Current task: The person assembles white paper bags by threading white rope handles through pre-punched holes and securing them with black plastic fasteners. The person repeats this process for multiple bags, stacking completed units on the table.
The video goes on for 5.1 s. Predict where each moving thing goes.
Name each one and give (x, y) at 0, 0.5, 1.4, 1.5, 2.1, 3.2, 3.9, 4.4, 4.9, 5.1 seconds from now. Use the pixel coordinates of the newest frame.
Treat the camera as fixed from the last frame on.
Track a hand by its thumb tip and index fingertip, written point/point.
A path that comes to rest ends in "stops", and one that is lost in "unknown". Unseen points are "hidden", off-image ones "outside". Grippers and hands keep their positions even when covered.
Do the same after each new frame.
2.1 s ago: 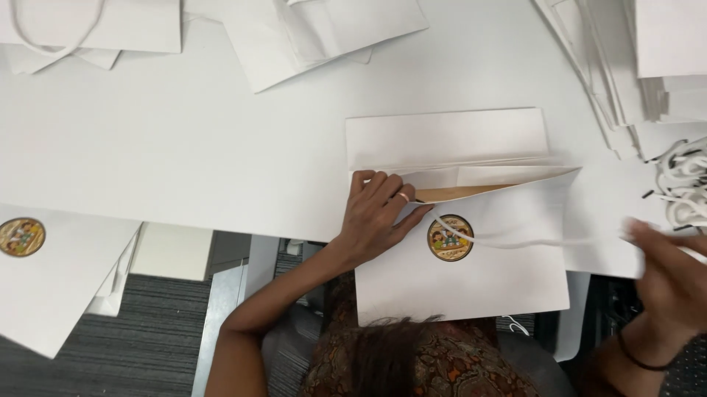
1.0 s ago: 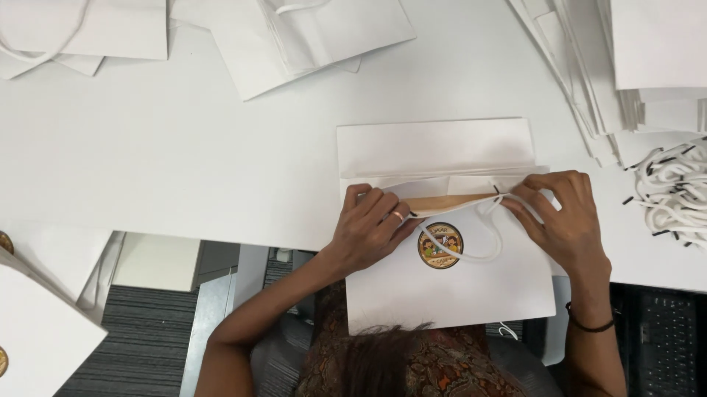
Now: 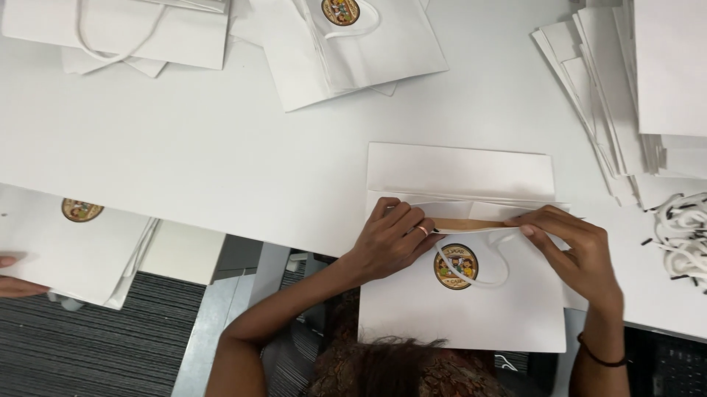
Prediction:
white paper bag with round logo: (462, 248) (463, 247) (462, 246) (461, 245) (462, 256) (461, 267) (465, 256) (467, 248) (462, 251) (464, 256)
white rope handle with black tips: (486, 286) (488, 283) (474, 273) (470, 275) (440, 318) (473, 265) (464, 275) (454, 300) (451, 303) (451, 310)
white rope handle with black tips: hidden hidden hidden hidden hidden (697, 213) (624, 118) (532, 187) (550, 185) (568, 185)
left hand: (440, 241)/(427, 230) (441, 243)/(429, 231) (431, 232)/(421, 223) (432, 236)/(422, 228) (430, 232)/(426, 218) (430, 234)/(430, 215) (429, 242)/(438, 229) (439, 256)/(434, 246) (432, 254)/(433, 243) (432, 260)/(432, 249)
right hand: (520, 233)/(514, 223) (539, 207)/(527, 207) (519, 242)/(528, 241) (504, 245)/(520, 248) (448, 312)/(456, 314) (655, 233)/(650, 230) (685, 132)/(683, 119) (574, 172)/(572, 142) (494, 246)/(476, 225) (497, 211)/(482, 208)

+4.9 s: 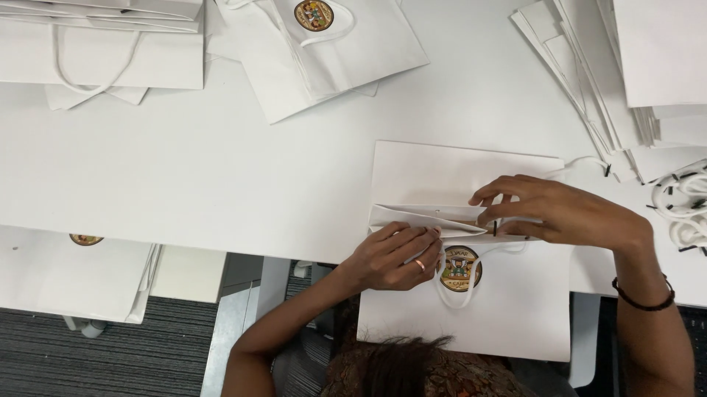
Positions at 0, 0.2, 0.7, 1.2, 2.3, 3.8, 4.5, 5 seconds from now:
white rope handle with black tips: (460, 304) (460, 312) (461, 312) (461, 316) (461, 313) (462, 323) stops
white rope handle with black tips: (552, 174) (570, 172) (560, 183) (550, 190) (544, 200) (480, 217) (479, 208) (496, 211)
left hand: (436, 255)/(436, 245) (436, 261)/(435, 251) (437, 273)/(432, 255) (438, 271)/(435, 254) (434, 264)/(436, 249) (470, 269)/(501, 250) (466, 269)/(491, 249) (472, 265)/(494, 244)
right hand: (499, 242)/(479, 221) (499, 205)/(483, 203) (461, 199)/(449, 200) (462, 207)/(443, 211) (456, 209)/(444, 205) (545, 221)/(537, 214) (547, 241)/(528, 224) (554, 244)/(537, 232)

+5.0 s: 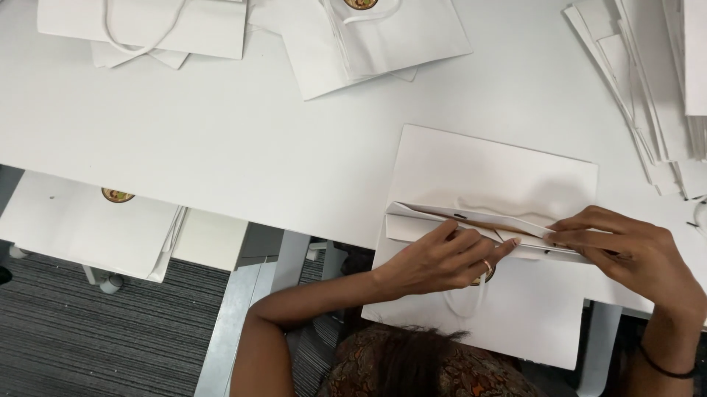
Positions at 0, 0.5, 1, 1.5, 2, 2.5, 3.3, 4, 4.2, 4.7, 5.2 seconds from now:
white paper bag with round logo: (486, 248) (487, 248) (486, 246) (487, 252) (494, 249) (496, 252) (311, 12) stops
white rope handle with black tips: (466, 316) (464, 316) (464, 314) (463, 283) (461, 280) (468, 282) outside hidden hidden hidden hidden
white rope handle with black tips: (514, 214) (541, 214) (590, 204) (552, 178) (560, 170) (556, 179) outside stops
white paper bag with round logo: (696, 57) (696, 57) (696, 57) (696, 57) (696, 57) (696, 57) (696, 57) outside outside (565, 217) (500, 226)
left hand: (487, 262)/(512, 242) (482, 253)/(515, 241) (481, 252)/(509, 239) (452, 215)/(468, 181) (397, 163)/(378, 158) (424, 196)/(395, 178) (371, 147)/(372, 120) (455, 233)/(462, 211) (450, 237)/(454, 215) (391, 166)/(398, 162) (450, 203)/(447, 164)
right hand: (572, 250)/(556, 236) (571, 233)/(557, 219) (616, 223)/(608, 213) (640, 238)/(641, 211) (605, 262)/(616, 204) (587, 239)/(625, 194) (572, 262)/(573, 197) (669, 124)/outside outside (619, 289)/(576, 245) outside

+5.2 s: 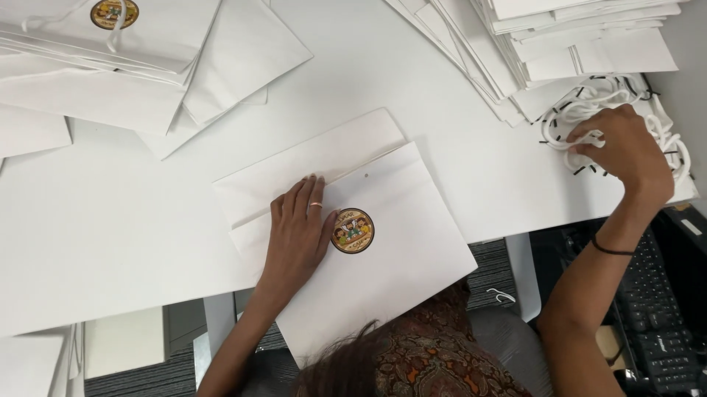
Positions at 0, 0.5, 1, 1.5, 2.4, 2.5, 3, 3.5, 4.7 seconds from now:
white rope handle with black tips: (585, 138) (397, 197) (452, 145) (451, 166) (409, 219) (407, 219) (411, 223) stops
white rope handle with black tips: hidden (444, 161) (415, 172) (418, 216) stops
left hand: (336, 213)/(317, 179) (319, 209)/(312, 190) (289, 210)/(286, 214) (319, 221)/(319, 210) (302, 204)/(302, 204) (305, 203)/(307, 206) (328, 228)/(315, 189) (336, 239)/(301, 177) (334, 242)/(319, 192)
right hand: (574, 157)/(572, 140) (403, 199)/(402, 186) (479, 132)/(477, 124) (459, 174)/(462, 168) (332, 223)/(330, 214) (333, 219)/(331, 209) (336, 223)/(337, 214) stops

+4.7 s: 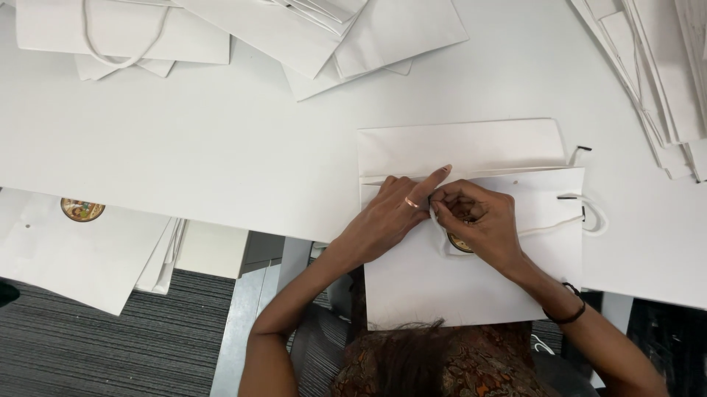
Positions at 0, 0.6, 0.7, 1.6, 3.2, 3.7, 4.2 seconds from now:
white rope handle with black tips: (519, 233) (448, 236) (451, 245) (463, 264) (596, 211) hidden hidden
left hand: (428, 220)/(442, 166) (427, 213)/(439, 181) (425, 221)/(443, 198) (439, 236)/(443, 232) (431, 182)/(436, 172) (434, 185)/(430, 183) (436, 193)/(425, 184)
right hand: (437, 206)/(436, 197) (462, 189)/(468, 185) (458, 198)/(462, 188) (448, 213)/(445, 202) outside unknown

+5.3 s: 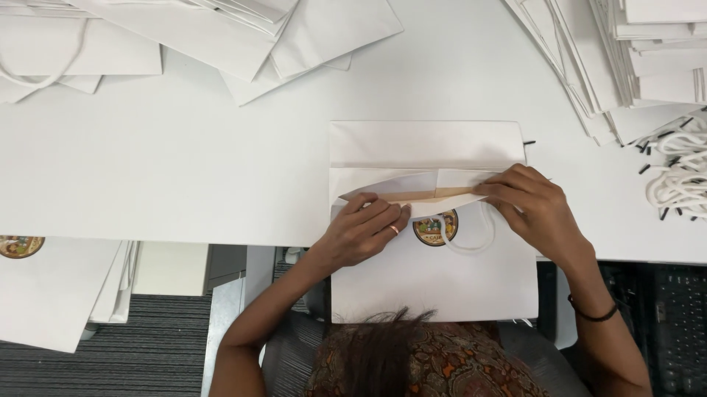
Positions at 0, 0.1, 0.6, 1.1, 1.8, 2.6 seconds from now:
white rope handle with black tips: (470, 251) (469, 253) (460, 252) (443, 253) (437, 263) (443, 266)
white rope handle with black tips: (529, 143) (529, 143) (529, 143) (529, 143) (544, 201) (501, 215)
left hand: (398, 224)/(404, 213) (399, 224)/(404, 214) (395, 212)/(397, 203) (396, 201)/(394, 190) (397, 222)/(412, 200) (414, 238)/(417, 230)
right hand: (487, 205)/(481, 190) (487, 206)/(482, 191) (501, 201)/(501, 193) (466, 249)/(468, 237) (540, 199)/(536, 190) (408, 185)/(400, 188)

